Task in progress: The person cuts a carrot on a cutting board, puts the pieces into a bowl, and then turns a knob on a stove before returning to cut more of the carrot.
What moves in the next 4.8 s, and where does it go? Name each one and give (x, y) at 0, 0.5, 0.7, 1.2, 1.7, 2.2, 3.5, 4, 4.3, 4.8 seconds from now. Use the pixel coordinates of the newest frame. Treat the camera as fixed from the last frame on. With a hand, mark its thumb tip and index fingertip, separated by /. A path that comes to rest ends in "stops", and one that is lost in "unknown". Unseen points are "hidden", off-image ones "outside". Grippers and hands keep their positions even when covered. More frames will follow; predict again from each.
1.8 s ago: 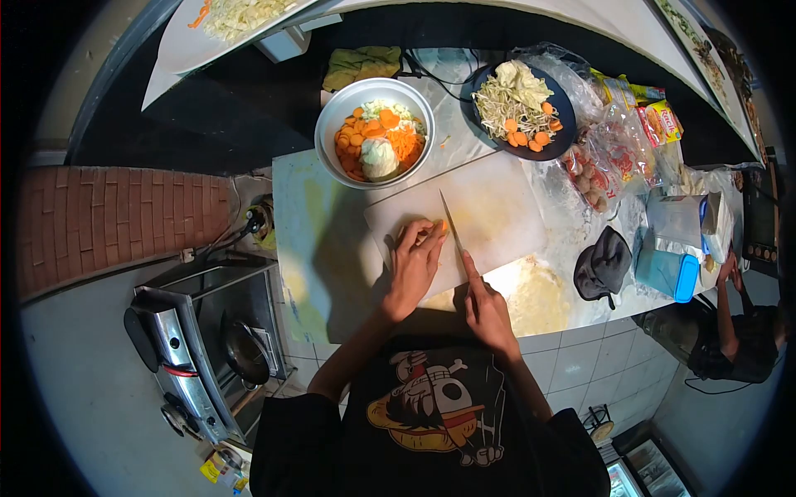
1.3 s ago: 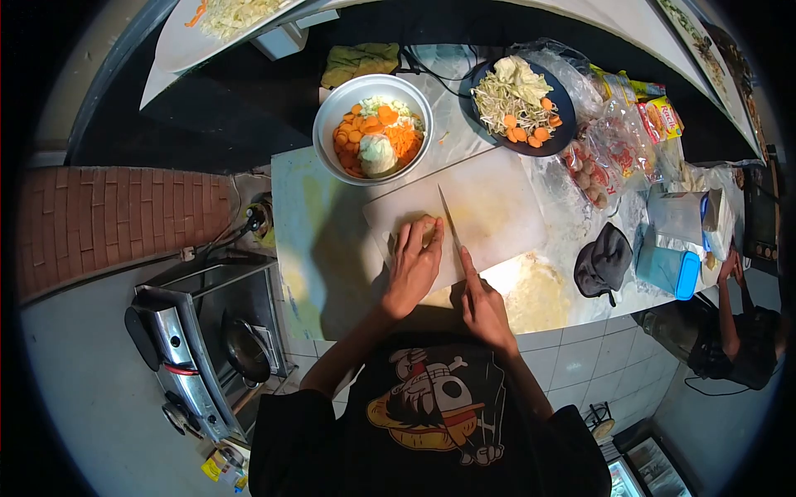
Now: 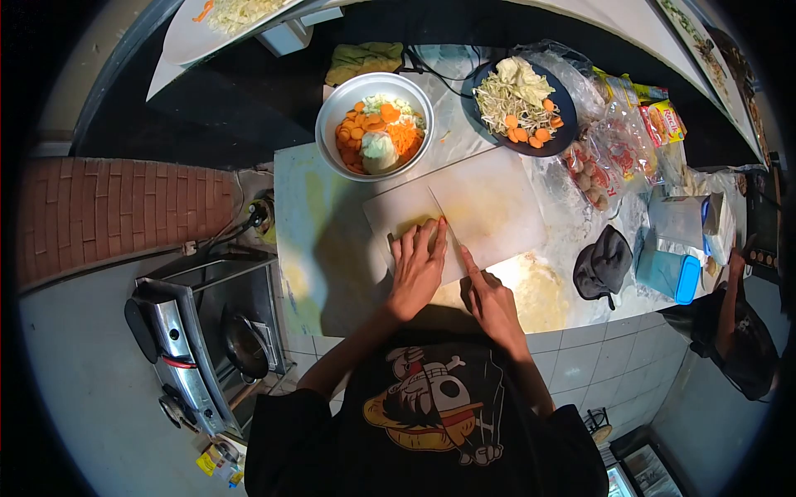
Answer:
right hand: (472, 287)/(468, 244) (467, 289)/(466, 242) (466, 286)/(464, 237) (468, 289)/(468, 245) (461, 294)/(463, 248) (458, 286)/(460, 237) (452, 288)/(462, 239) (460, 289)/(466, 239) (459, 291)/(464, 241) (453, 291)/(462, 243)

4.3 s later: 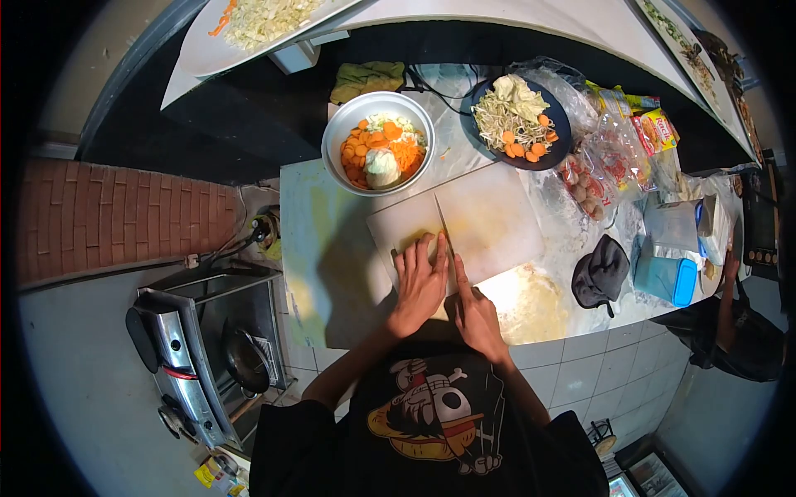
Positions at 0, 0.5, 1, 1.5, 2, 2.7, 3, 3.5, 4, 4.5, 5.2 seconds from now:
kitchen knife: (451, 248) (450, 248) (448, 243) (455, 246) (452, 250) (450, 252) (448, 251) (447, 252) (447, 251) (449, 254) (467, 254)
left hand: (444, 261)/(441, 233) (444, 261)/(442, 233) (444, 262)/(442, 232) (445, 261)/(442, 232) (438, 245)/(439, 230) (433, 239)/(429, 228) stops
right hand: (461, 303)/(465, 253) (455, 302)/(463, 255) (457, 299)/(462, 250) (465, 300)/(468, 249) (463, 302)/(464, 255) (459, 303)/(462, 256) (459, 302)/(461, 256) (458, 301)/(458, 256) (455, 303)/(458, 256) (466, 304)/(461, 257) (479, 297)/(481, 255)

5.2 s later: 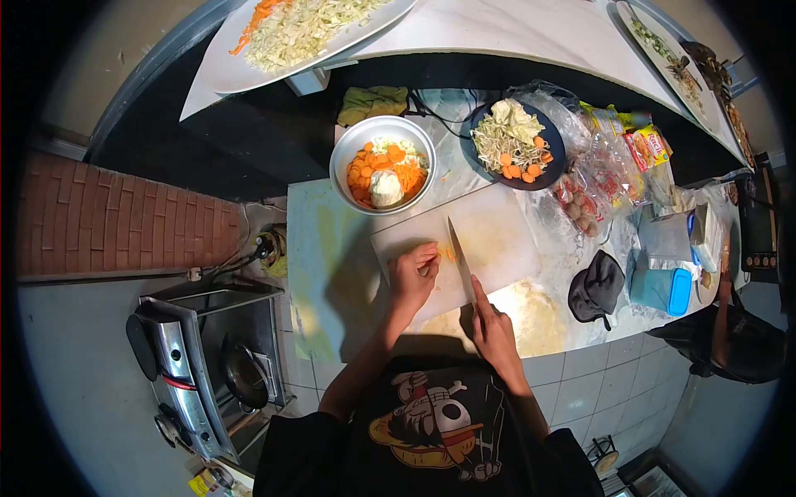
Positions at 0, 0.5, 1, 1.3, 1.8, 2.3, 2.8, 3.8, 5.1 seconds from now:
kitchen knife: (466, 271) (466, 276) (462, 273) (458, 263) (435, 193) (432, 194) (457, 202) (481, 240) (454, 272)
small carrot piece: hidden hidden hidden hidden hidden hidden hidden (370, 134) (434, 251)
left hand: (436, 255)/(435, 240) (451, 259)/(446, 240) (449, 259)/(445, 242) (442, 251)/(437, 231) (399, 166)/(397, 151) (389, 157)/(392, 139) (388, 153)/(392, 134) (369, 132)/(374, 123) (432, 249)/(431, 240)
right hand: (478, 313)/(479, 272) (477, 312)/(479, 275) (472, 309)/(472, 273) (472, 305)/(470, 266) (453, 234)/(446, 186) (446, 221)/(440, 187) (467, 230)/(465, 194) (487, 261)/(490, 226) (465, 319)/(464, 271)

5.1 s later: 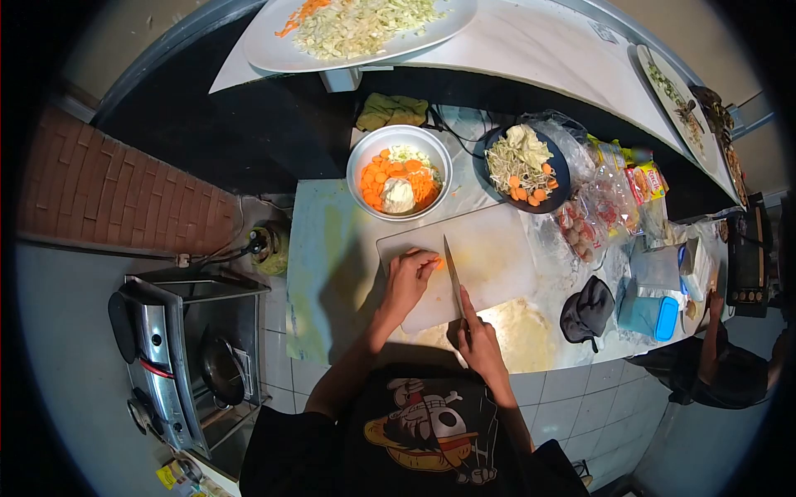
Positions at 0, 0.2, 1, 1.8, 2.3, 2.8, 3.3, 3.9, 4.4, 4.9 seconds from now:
left hand: (438, 260)/(437, 252) (440, 265)/(440, 255) (440, 275)/(444, 262) (438, 277)/(447, 262) (439, 283)/(445, 264) (439, 287)/(444, 266) stops

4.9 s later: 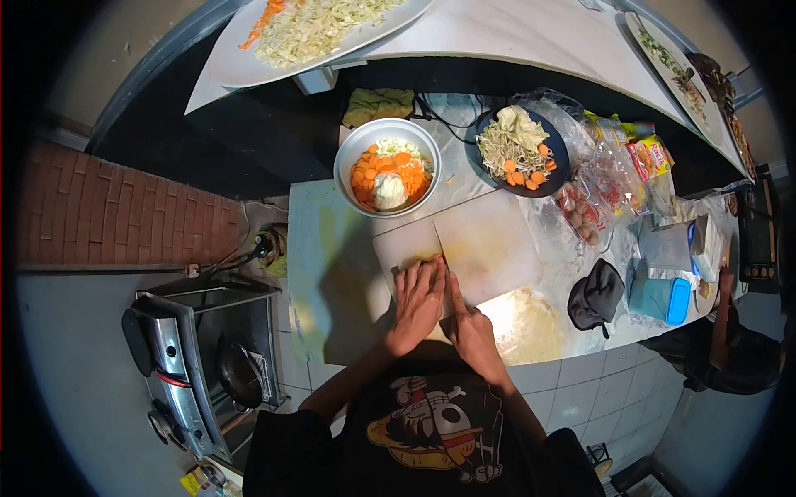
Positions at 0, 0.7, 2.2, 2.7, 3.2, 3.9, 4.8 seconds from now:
left hand: (439, 286)/(440, 256) (437, 289)/(438, 257) (431, 284)/(439, 255) (434, 264)/(440, 258) stops

